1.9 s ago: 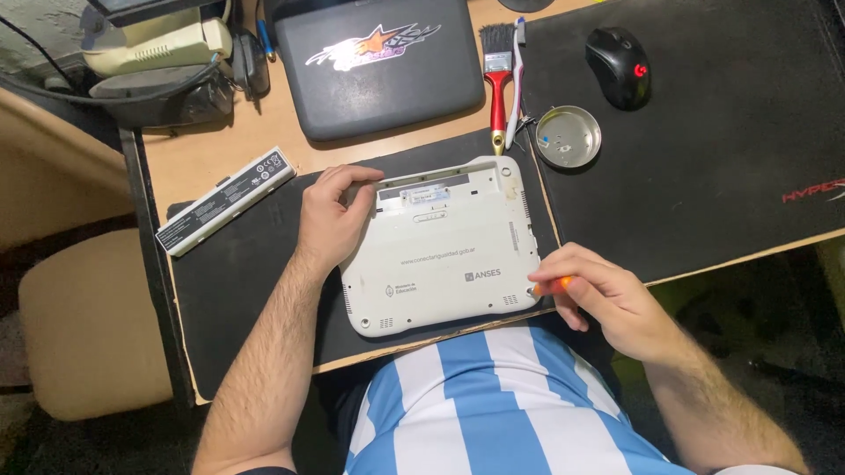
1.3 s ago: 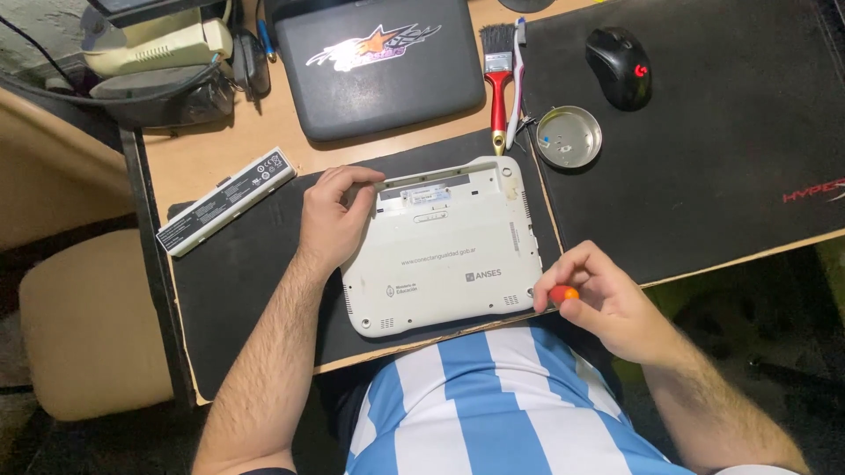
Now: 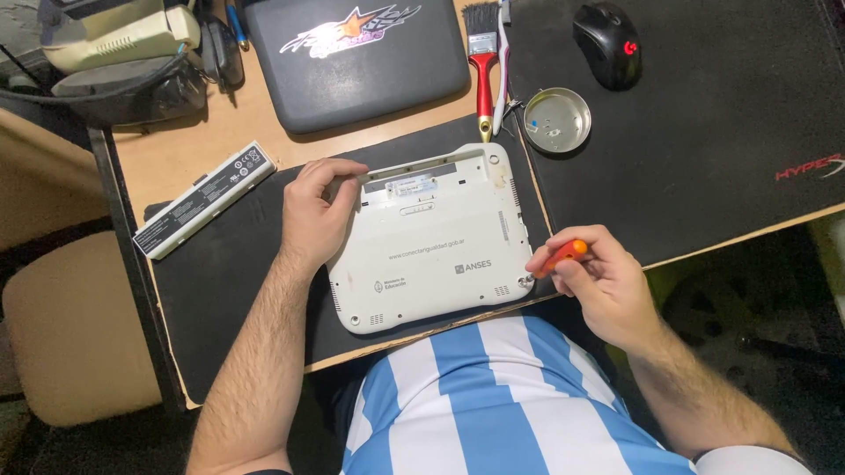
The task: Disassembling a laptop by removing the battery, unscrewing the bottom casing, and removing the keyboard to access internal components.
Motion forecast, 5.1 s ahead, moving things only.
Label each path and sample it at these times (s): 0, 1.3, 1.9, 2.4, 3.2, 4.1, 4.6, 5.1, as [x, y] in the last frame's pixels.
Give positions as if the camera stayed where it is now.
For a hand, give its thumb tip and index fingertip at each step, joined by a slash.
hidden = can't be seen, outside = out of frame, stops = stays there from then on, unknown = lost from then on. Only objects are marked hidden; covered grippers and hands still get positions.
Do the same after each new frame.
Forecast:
orange and red screwdriver: [560, 257] [606, 123] [612, 174] [525, 274] [497, 295] [496, 291] [491, 296] [509, 301]
round metal tin: [556, 120] [557, 120] [558, 157] stops
right hand: [557, 263]/[547, 246] [587, 130]/[579, 136] [591, 173]/[596, 185] [504, 290]/[536, 240] [483, 302]/[500, 295] [489, 297]/[498, 291] [497, 304]/[479, 295] [507, 320]/[512, 281]

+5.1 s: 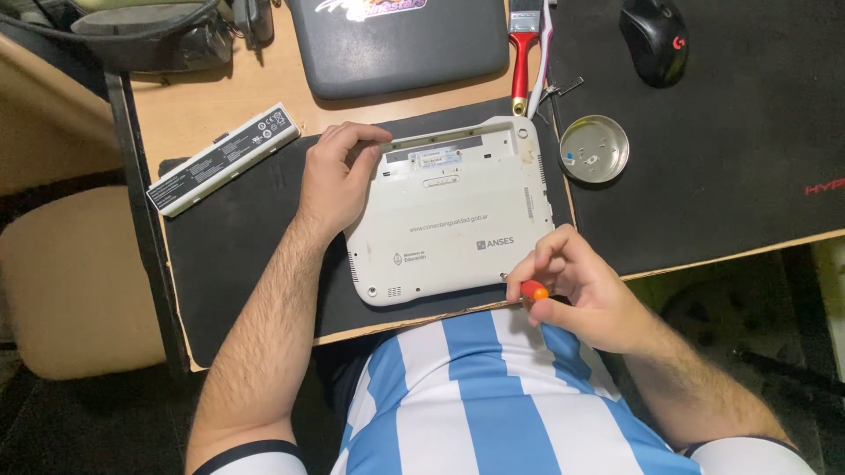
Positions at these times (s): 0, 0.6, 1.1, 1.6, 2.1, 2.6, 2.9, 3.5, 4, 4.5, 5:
orange and red screwdriver: [532, 289] [527, 276] [526, 276] [531, 280] [527, 277] [526, 274] [522, 275] [588, 230] [675, 138] [654, 148] [472, 255]
left hand: [372, 146]/[389, 136] [372, 146]/[389, 136] [372, 147]/[389, 135] [371, 147]/[388, 137] [372, 147]/[389, 137] [372, 146]/[389, 136] [372, 146]/[389, 136] [371, 146]/[388, 136] [381, 150]/[387, 142] [369, 164]/[373, 157] [384, 162]/[377, 165]
right hand: [529, 307]/[536, 270] [536, 271]/[509, 280] [541, 267]/[504, 261] [527, 285]/[527, 272] [526, 279]/[507, 282] [538, 268]/[497, 267] [515, 284]/[494, 264] [604, 230]/[589, 204] [641, 130]/[660, 131] [619, 137]/[628, 138] [456, 265]/[475, 229]

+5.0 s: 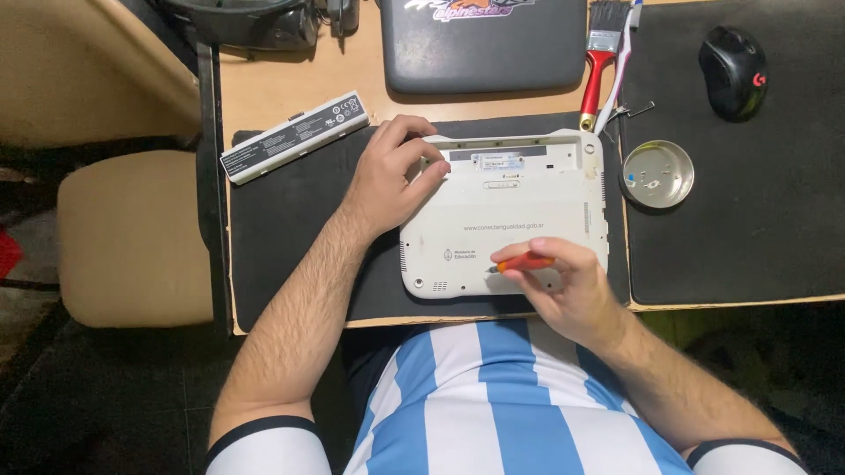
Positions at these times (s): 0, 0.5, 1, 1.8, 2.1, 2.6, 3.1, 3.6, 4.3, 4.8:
orange and red screwdriver: [523, 263] [472, 287] hidden hidden [471, 327] [481, 293] [478, 295] [472, 296] [466, 306] [461, 301]
right hand: [504, 270]/[532, 237] [467, 295]/[472, 277] [459, 303]/[447, 293] [461, 336]/[434, 326] [457, 346]/[476, 327] [475, 304]/[467, 291] [470, 305]/[460, 285] [470, 295]/[445, 293] [457, 311]/[454, 303] [465, 296]/[445, 308]

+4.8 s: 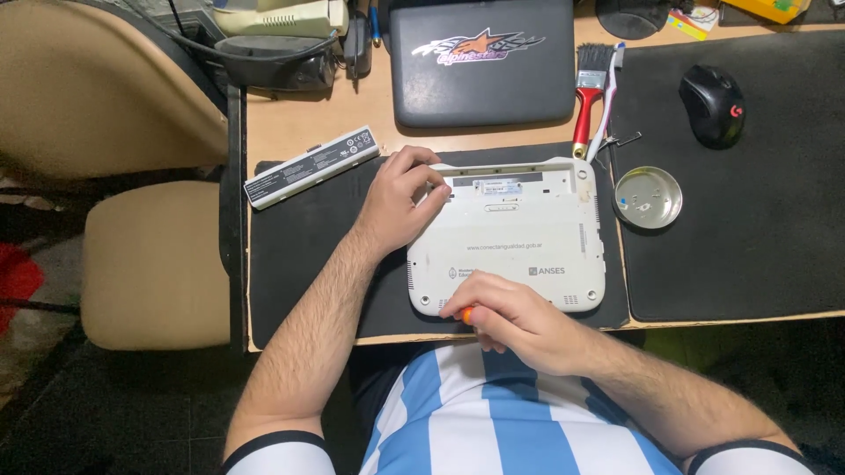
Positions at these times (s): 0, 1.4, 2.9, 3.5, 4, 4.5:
orange and red screwdriver: [466, 314] [471, 311] [495, 286] [677, 206] [734, 188] [694, 192]
left hand: [446, 187]/[440, 189] [447, 188]/[442, 188] [446, 188]/[441, 191] [445, 190]/[441, 188] [450, 194]/[457, 194] [422, 168]/[446, 165]
right hand: [470, 309]/[451, 321] [465, 314]/[457, 312] [486, 297]/[472, 267] [641, 203]/[646, 193] [706, 186]/[713, 187] [622, 222]/[676, 162]

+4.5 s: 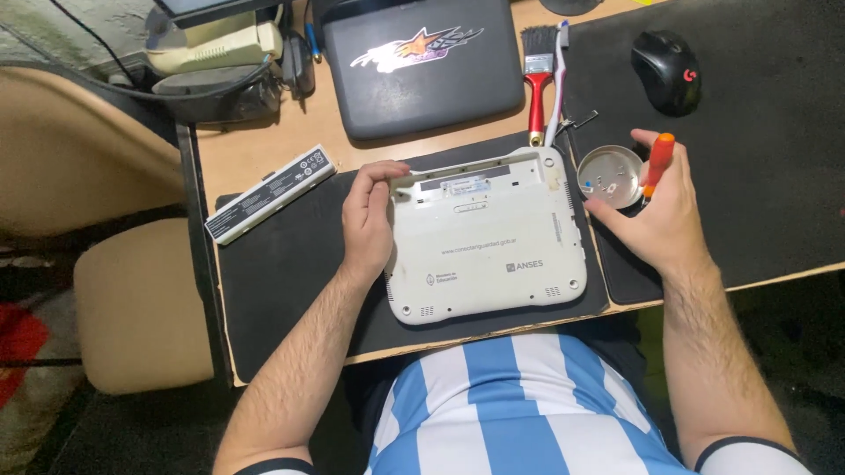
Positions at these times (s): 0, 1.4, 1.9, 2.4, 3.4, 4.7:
orange and red screwdriver: [657, 165] [411, 303] [406, 310] [407, 311] [410, 312] [401, 314]
left hand: [378, 182]/[402, 175] [404, 184]/[411, 173] stops
right hand: [591, 205]/[635, 136] [415, 308]/[404, 291] [411, 312]/[396, 303] [404, 334]/[390, 328] [395, 326]/[390, 312] [392, 320]/[395, 314]

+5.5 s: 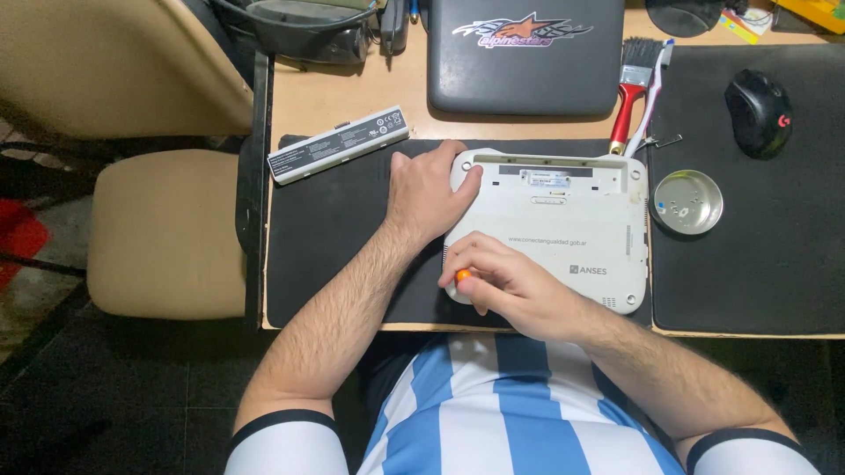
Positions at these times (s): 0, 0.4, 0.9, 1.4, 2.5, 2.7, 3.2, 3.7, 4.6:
orange and red screwdriver: [463, 276] [458, 268] [492, 256] [771, 186] [748, 255] [725, 254] [724, 253] [719, 249] [717, 251]
white laptop: [548, 231] [548, 231] [548, 231] [548, 231] [557, 229] [553, 222] [542, 215] [547, 211] [550, 212]
left hand: [477, 168]/[464, 156] [478, 168]/[465, 156] [479, 169]/[464, 156] [473, 167]/[459, 149] [472, 163]/[450, 155] [467, 155]/[445, 143] [452, 145]/[434, 136] [436, 140]/[439, 141] [431, 150]/[442, 144]
right hand: [455, 280]/[445, 284] [461, 271]/[443, 271] [482, 263]/[470, 242] [717, 190]/[723, 182] [687, 253]/[713, 264] [643, 268]/[691, 265] [633, 268]/[691, 264] [636, 261]/[685, 261] [637, 258]/[682, 264]

